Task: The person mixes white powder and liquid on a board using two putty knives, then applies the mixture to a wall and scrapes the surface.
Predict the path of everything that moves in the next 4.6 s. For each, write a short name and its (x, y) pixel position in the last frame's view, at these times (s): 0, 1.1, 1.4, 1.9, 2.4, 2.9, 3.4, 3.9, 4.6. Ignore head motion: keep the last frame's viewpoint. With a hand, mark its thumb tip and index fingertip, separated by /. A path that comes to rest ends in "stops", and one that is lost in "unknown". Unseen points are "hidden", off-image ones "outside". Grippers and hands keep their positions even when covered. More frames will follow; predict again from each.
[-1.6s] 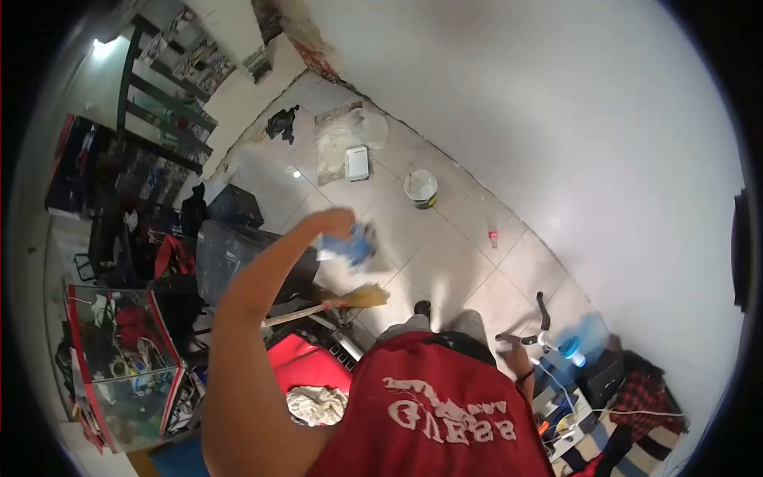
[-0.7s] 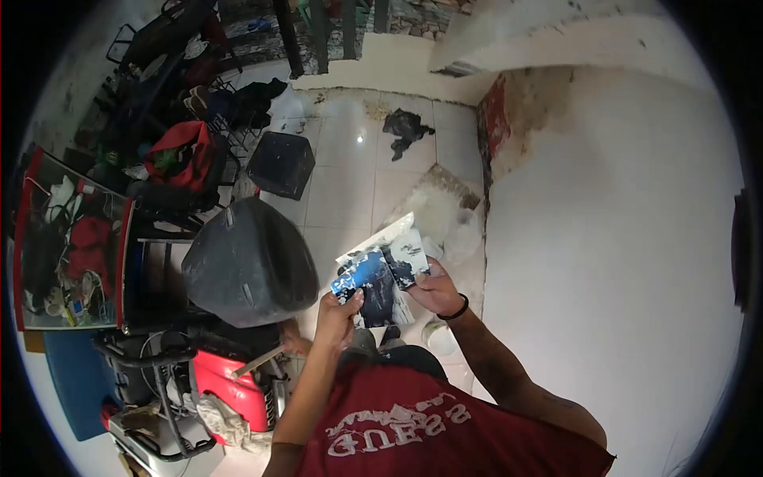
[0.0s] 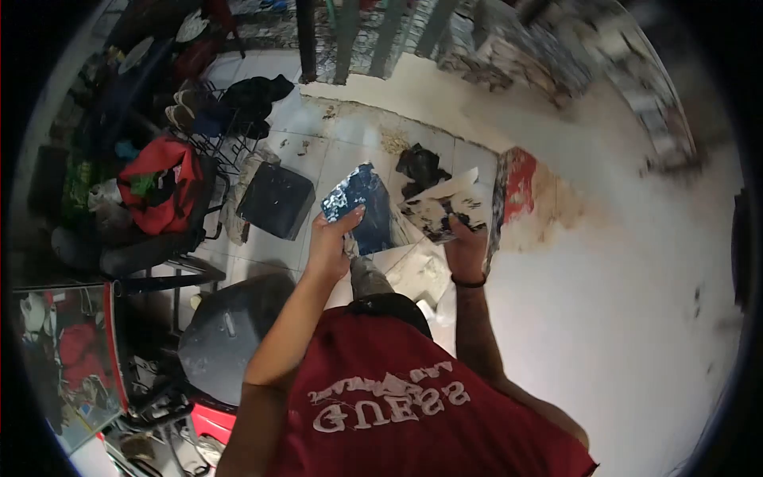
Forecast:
dark blue putty knife with speckled grip: (360, 209) (392, 72) (414, 136) (387, 227) (450, 232) (415, 249) (401, 239) (401, 230) (407, 233)
putty knife with heavy white plaster patches: (445, 209) (442, 139) (358, 288) (322, 287) (379, 289) (434, 313) (426, 314) (426, 318) (447, 273)
left hand: (360, 213)/(359, 202) (388, 67)/(394, 67) (413, 123)/(421, 128) (396, 219)/(396, 226) (454, 230)/(455, 230) (418, 247)/(419, 249) (402, 237)/(405, 241) (404, 228)/(407, 232) (408, 231)/(412, 235)
right hand: (449, 220)/(456, 202) (434, 148)/(444, 136) (368, 275)/(367, 280) (323, 289)/(328, 292) (373, 287)/(378, 289) (430, 318)/(433, 319) (426, 317)/(429, 319) (428, 322)/(429, 323) (447, 277)/(450, 279)

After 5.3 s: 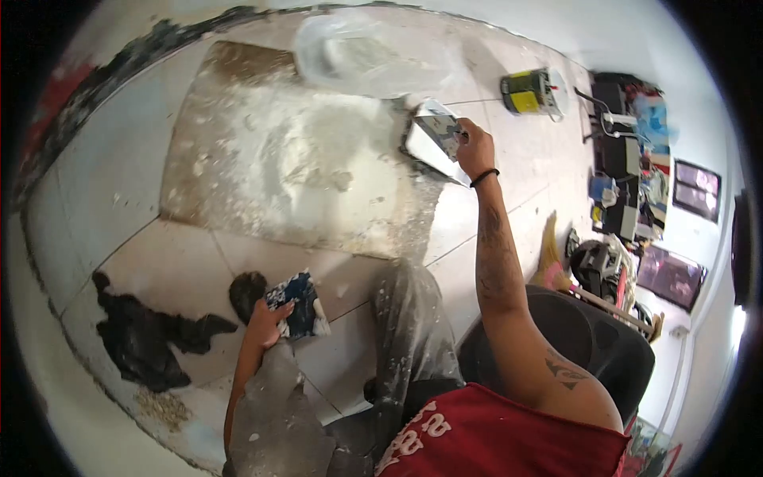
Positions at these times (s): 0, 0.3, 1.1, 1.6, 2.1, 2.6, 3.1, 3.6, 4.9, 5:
dark blue putty knife with speckled grip: (298, 306) (299, 304) (297, 301) (293, 303) (293, 303) (295, 302) (287, 299) (290, 297) stops
putty knife with heavy white plaster patches: (441, 132) (437, 133) (407, 135) (329, 161) (348, 168) (328, 164) (327, 169) (311, 168) (372, 203) (371, 201)
left hand: (288, 313)/(286, 307) (289, 305)/(288, 298) (287, 306)/(290, 299) (288, 303)/(287, 296) (287, 303)/(289, 291) (291, 303)/(292, 296) (281, 298)/(282, 295) (282, 293)/(282, 291) stops
right hand: (457, 135)/(455, 122) (452, 132)/(444, 119) (420, 129)/(412, 114) (355, 163)/(340, 148) (338, 187)/(331, 183) (345, 172)/(331, 167) (340, 166)/(326, 164) (334, 170)/(319, 168) (375, 192)/(381, 188) (374, 192)/(380, 188)

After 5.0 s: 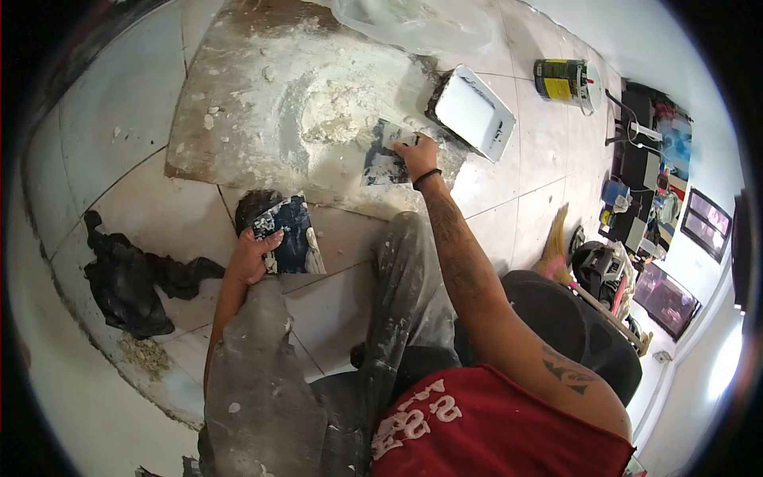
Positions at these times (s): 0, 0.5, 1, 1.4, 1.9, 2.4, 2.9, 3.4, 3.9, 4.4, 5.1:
putty knife with heavy white plaster patches: (387, 154) (374, 153) (366, 152) (322, 153) (382, 120) (372, 131) (380, 144) (379, 135) (373, 127) (371, 126) (364, 132)
right hand: (393, 145)/(399, 142) (378, 143)/(388, 136) (367, 139)/(371, 136) (327, 132)/(330, 128) (396, 128)/(397, 118) (392, 153)/(380, 142) (382, 156)/(371, 152) (391, 148)/(379, 142) (388, 139)/(377, 135) (387, 131)/(374, 126) (382, 134)/(371, 133)

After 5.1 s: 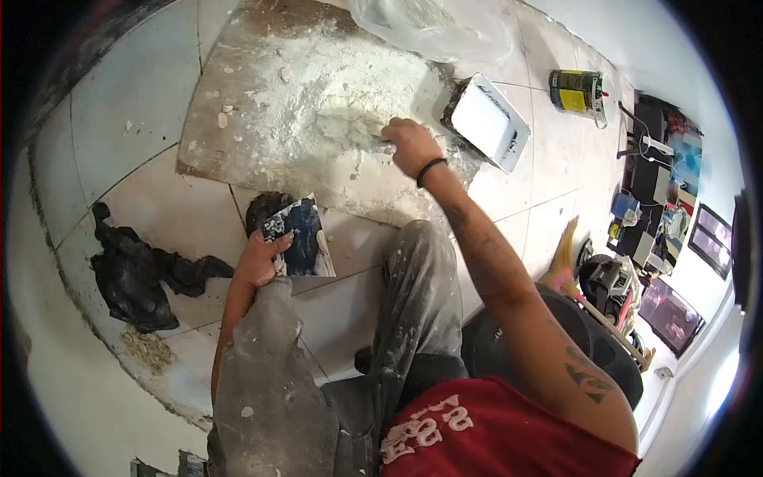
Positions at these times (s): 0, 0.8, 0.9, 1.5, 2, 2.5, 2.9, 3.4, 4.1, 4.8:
dark blue putty knife with speckled grip: (299, 237) (299, 240) (299, 239) (299, 233) (351, 154) (387, 123) (370, 137) (351, 136) (363, 123) (366, 139)
putty knife with heavy white plaster patches: (380, 137) (380, 125) (375, 135) (383, 140) (421, 161) (407, 141) (401, 156) (425, 145) (434, 149) (404, 148)
left hand: (290, 238)/(290, 226) (290, 239)/(290, 228) (290, 239)/(288, 227) (292, 226)/(293, 217) (348, 149)/(339, 154) (382, 130)/(371, 137) (365, 126)/(356, 143) (350, 130)/(333, 141) (360, 111)/(347, 120) (359, 127)/(348, 137)
right hand: (398, 140)/(387, 139) (384, 130)/(372, 128) (387, 137)/(376, 136) (398, 146)/(386, 142) (426, 145)/(429, 136) (413, 141)/(422, 136) (411, 169)/(412, 148) (441, 156)/(442, 153) (445, 169)/(449, 159) (410, 155)/(412, 139)

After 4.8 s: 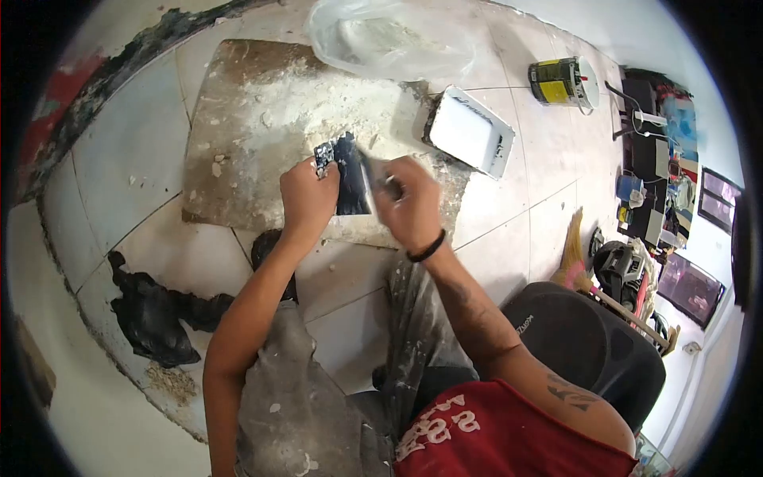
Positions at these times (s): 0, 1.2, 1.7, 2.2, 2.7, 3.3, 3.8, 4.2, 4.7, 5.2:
dark blue putty knife with speckled grip: (343, 174) (351, 213) (355, 211) (338, 196) (345, 202) (348, 205) (341, 188) (362, 174) (319, 227) (312, 251)
putty knife with heavy white plaster patches: (377, 179) (390, 184) (409, 177) (380, 243) (434, 188) (406, 223) (402, 182) (391, 187) (390, 183) (384, 186)
left hand: (334, 165)/(327, 175) (341, 189)/(339, 195) (343, 192)/(340, 199) (328, 180)/(327, 185) (320, 206)/(324, 200) (334, 220)/(337, 223) (331, 193)/(323, 186) (350, 176)/(348, 170) (296, 218)/(296, 217) (298, 240)/(295, 237)
right hand: (384, 184)/(383, 168) (407, 206)/(390, 188) (415, 191)/(401, 174) (412, 268)/(388, 246) (452, 207)/(440, 190) (433, 241)/(409, 225) (411, 202)/(407, 195) (401, 209)/(396, 205) (402, 198)/(395, 185) (376, 193)/(367, 193)

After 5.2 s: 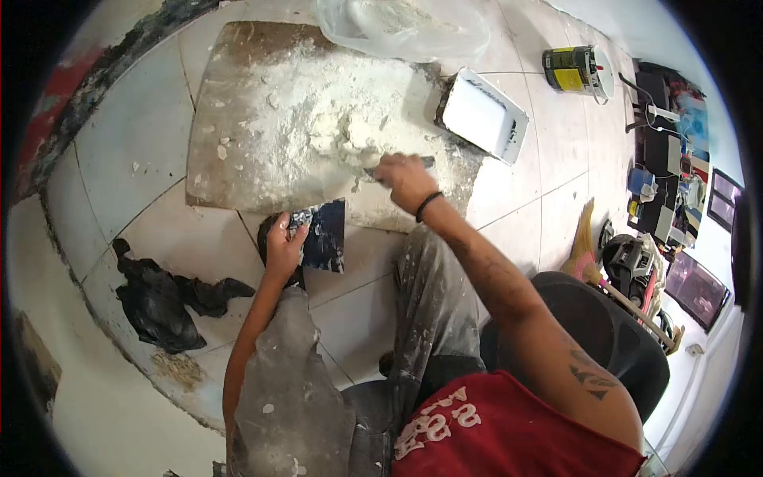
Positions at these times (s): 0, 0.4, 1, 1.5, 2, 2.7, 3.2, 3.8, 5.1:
dark blue putty knife with speckled grip: (320, 235) (324, 236) (323, 238) (323, 238) (322, 239) (348, 176) (358, 160) (356, 187) (365, 191)
putty knife with heavy white plaster patches: (395, 168) (377, 150) (376, 146) (364, 125) (376, 100) (410, 155) (406, 146) (386, 92) (374, 96)
left hand: (305, 223)/(302, 220) (309, 225)/(303, 220) (310, 226)/(304, 222) (310, 225)/(307, 216) (308, 224)/(303, 219) (343, 172)/(329, 160) (356, 156)/(344, 143) (357, 186)/(345, 177) (365, 187)/(353, 171)
right hand: (387, 176)/(377, 175) (386, 160)/(377, 160) (392, 149)/(377, 147) (380, 128)/(369, 127) (390, 105)/(373, 100) (414, 144)/(413, 129) (419, 138)/(421, 130) (384, 80)/(391, 64) (366, 94)/(365, 67)

